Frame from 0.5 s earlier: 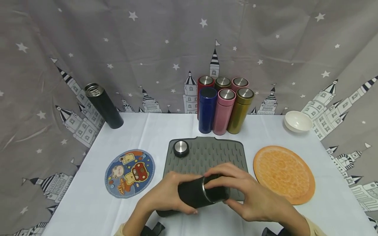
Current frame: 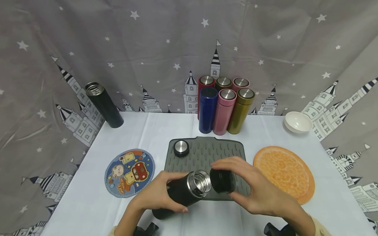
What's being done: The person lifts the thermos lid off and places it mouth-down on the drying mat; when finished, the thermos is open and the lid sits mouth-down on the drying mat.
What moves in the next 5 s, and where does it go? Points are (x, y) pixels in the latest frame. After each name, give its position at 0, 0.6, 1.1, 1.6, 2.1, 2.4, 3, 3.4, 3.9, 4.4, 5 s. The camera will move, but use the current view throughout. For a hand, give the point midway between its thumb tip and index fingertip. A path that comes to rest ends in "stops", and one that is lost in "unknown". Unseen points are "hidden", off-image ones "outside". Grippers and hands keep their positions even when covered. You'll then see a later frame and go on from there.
black thermos body: (179, 195) (161, 175) (150, 173) (152, 170) (143, 162) (132, 149) (106, 128) (97, 121) (97, 119) stops
black thermos lid: (222, 180) (204, 168) (189, 165) (181, 168) stops
left hand: (186, 191) (162, 171) (151, 167) (153, 166) (143, 157) (130, 144) (101, 123) (92, 114) (90, 111) stops
right hand: (212, 182) (194, 168) (178, 164) (171, 167) (170, 168) (170, 168) (187, 170) (211, 177) (226, 185) stops

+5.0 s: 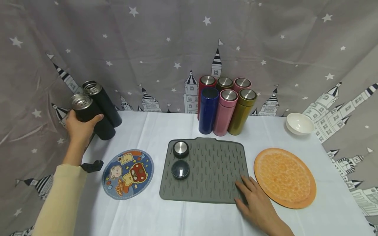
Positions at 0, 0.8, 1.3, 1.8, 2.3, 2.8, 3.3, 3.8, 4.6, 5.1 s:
blue thermos body: (207, 116) (207, 116) (207, 116) (207, 116) (207, 116) (207, 116) (208, 115) (207, 116) (205, 122) (199, 122)
blue thermos lid: (210, 95) (210, 95) (210, 95) (210, 95) (210, 95) (210, 95) (209, 95) (209, 97) (207, 109) (209, 121)
left hand: (85, 111) (99, 132) (136, 110) (163, 107) (178, 109) (190, 108) (199, 107) (201, 108) (203, 114) (199, 122)

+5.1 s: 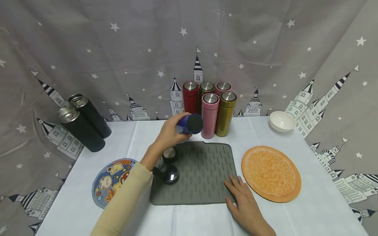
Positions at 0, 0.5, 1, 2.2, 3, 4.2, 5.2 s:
blue thermos body: (184, 126) (174, 132) (165, 139) (174, 169) (179, 175) (184, 172) (186, 176)
blue thermos lid: (194, 124) (194, 132) (185, 140) (205, 170) (206, 175) (211, 172) (214, 174)
left hand: (184, 125) (180, 132) (168, 139) (183, 170) (188, 175) (190, 172) (188, 175)

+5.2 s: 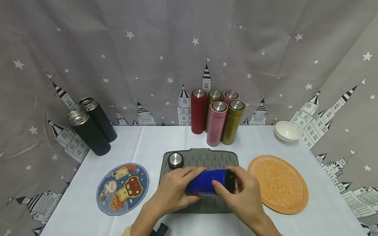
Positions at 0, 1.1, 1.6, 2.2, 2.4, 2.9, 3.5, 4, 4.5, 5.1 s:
blue thermos body: (195, 183) (193, 181) (190, 178) (189, 175) (188, 175) (191, 180) (188, 179) (187, 178) (186, 179) (185, 182)
blue thermos lid: (225, 182) (223, 189) (224, 181) (225, 180) (225, 181) (222, 183) (223, 182) (222, 182) (217, 181) (218, 183)
left hand: (197, 182) (196, 183) (193, 178) (194, 179) (194, 179) (193, 180) (193, 181) (193, 180) (189, 180) (189, 182)
right hand: (210, 177) (206, 189) (212, 178) (210, 175) (209, 177) (207, 188) (207, 175) (206, 179) stops

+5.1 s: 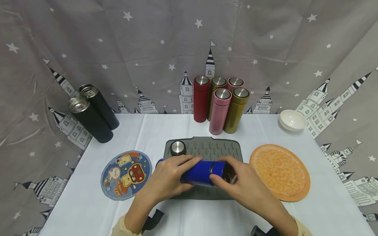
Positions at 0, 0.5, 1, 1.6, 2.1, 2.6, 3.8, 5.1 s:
blue thermos body: (187, 171) (187, 171) (181, 164) (169, 157) (160, 155) (156, 157) (143, 135) (119, 108)
blue thermos lid: (220, 173) (221, 172) (222, 166) (214, 156) (203, 150) (195, 148) stops
left hand: (191, 172) (190, 171) (181, 164) (163, 158) (155, 156) (150, 158) (138, 138) (114, 105)
right hand: (206, 169) (208, 175) (210, 166) (201, 156) (193, 149) (186, 148) (200, 152) (228, 187)

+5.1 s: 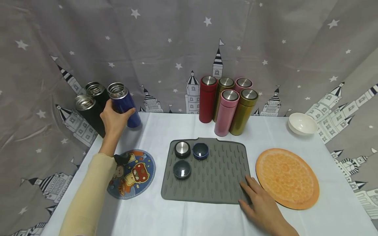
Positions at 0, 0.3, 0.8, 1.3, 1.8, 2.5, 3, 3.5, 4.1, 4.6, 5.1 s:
red thermos with lid: (207, 100) (207, 100) (207, 100) (207, 100) (207, 100) (207, 100) (207, 100) (208, 100) (205, 101) (202, 103) (193, 105)
left hand: (120, 103) (118, 104) (119, 105) (115, 105) (120, 115) (164, 105) (189, 99) (198, 97) (201, 99) (198, 101) (191, 104)

